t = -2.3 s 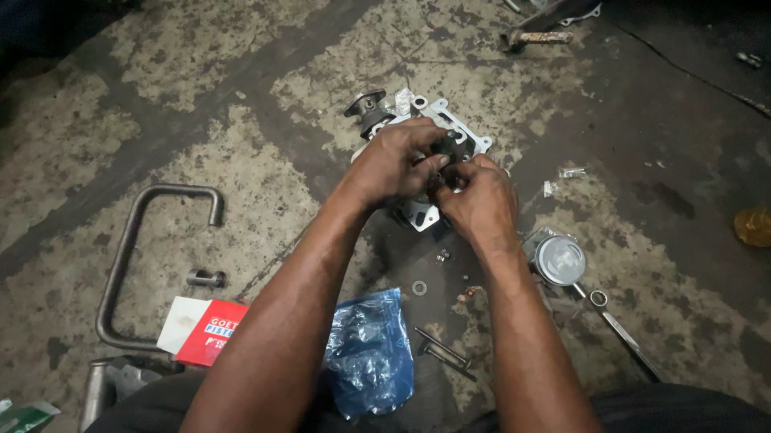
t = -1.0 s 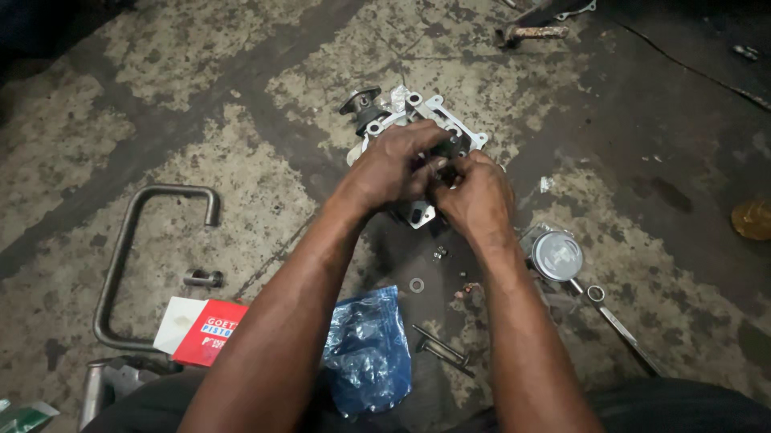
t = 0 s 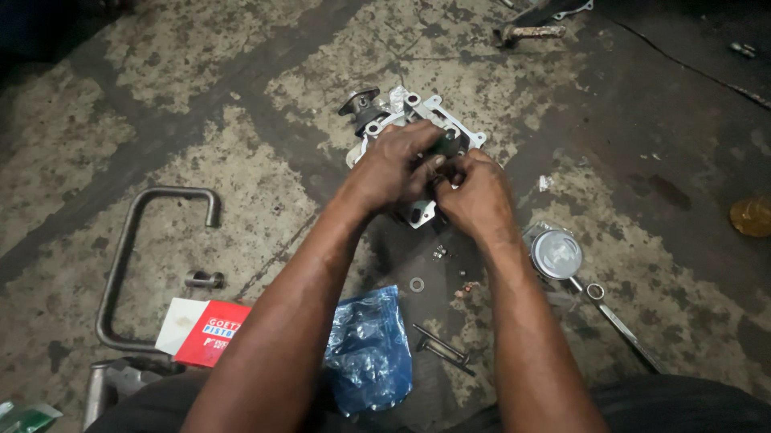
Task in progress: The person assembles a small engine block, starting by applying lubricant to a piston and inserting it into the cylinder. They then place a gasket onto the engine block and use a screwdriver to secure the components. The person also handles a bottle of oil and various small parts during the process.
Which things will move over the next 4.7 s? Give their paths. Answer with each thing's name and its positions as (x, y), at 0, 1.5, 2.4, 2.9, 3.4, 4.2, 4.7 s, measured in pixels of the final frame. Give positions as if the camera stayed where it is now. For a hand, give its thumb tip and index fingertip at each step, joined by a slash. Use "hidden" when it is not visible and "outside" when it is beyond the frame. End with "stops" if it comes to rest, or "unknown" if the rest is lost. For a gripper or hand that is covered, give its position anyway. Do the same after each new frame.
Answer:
green-handled screwdriver: (445, 147) (445, 149) (455, 144) (460, 142) (452, 142) (440, 144) (437, 146)
red-handled pliers: hidden hidden (268, 101) (277, 86) (306, 94) (601, 152) (623, 95)
right hand: (439, 176)/(449, 174) (441, 180)/(450, 173) (409, 110)/(411, 106) (272, 126)/(284, 96) (390, 67)/(364, 66) (650, 119)/(575, 129) (620, 118)/(614, 85)

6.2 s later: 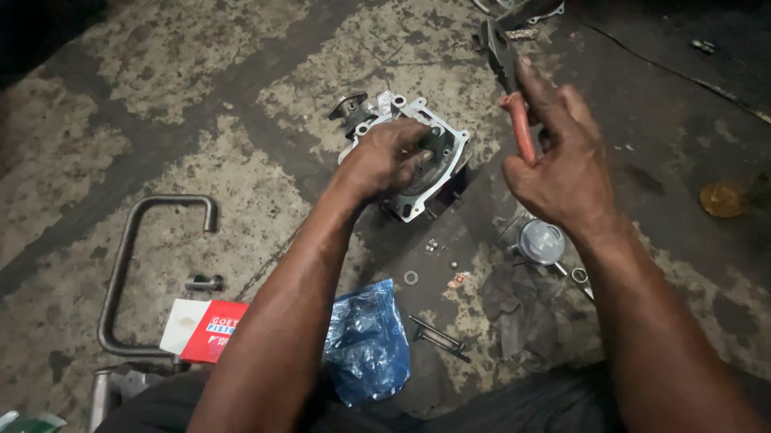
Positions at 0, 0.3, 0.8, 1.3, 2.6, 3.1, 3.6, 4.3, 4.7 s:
green-handled screwdriver: (428, 144) (428, 146) (430, 142) (436, 143) (444, 142) (417, 125) (425, 142) (431, 141) (427, 147)
red-handled pliers: (512, 96) (461, 154) (466, 150) (546, 89) (476, 143) (535, 94) (509, 107) (488, 108) (458, 153)
left hand: (424, 158)/(428, 135) (423, 161)/(424, 146) (423, 160)/(425, 143) (432, 161)/(438, 139) (436, 158)/(436, 139) (426, 143)/(421, 124) (424, 158)/(421, 132) (424, 158)/(425, 146) (425, 163)/(417, 149)
right hand: (526, 160)/(527, 61) (465, 166)/(449, 126) (482, 182)/(461, 120) (552, 153)/(565, 51) (488, 187)/(484, 111) (526, 160)/(559, 54) (515, 161)/(521, 63) (486, 155)/(502, 52) (461, 168)/(452, 136)

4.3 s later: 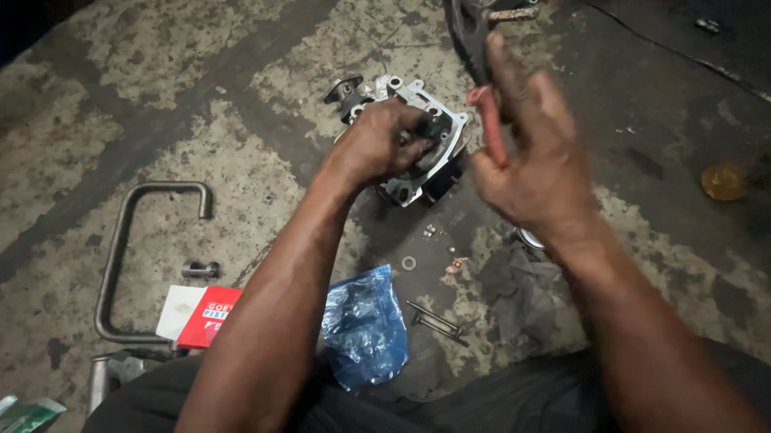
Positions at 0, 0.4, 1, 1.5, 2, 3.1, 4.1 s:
red-handled pliers: (482, 91) (453, 140) (537, 70) (512, 81) (464, 136) (499, 84) (516, 79)
left hand: (421, 146)/(422, 134) (422, 151)/(414, 137) (435, 139)/(430, 123) (429, 141)/(428, 121) (426, 147)/(420, 130) (429, 143)/(426, 132) (425, 135)/(418, 123)
right hand: (482, 142)/(497, 33) (458, 156)/(448, 123) (536, 141)/(555, 46) (514, 133)/(524, 25) (463, 142)/(450, 109) (510, 145)/(514, 36) (514, 139)/(531, 28)

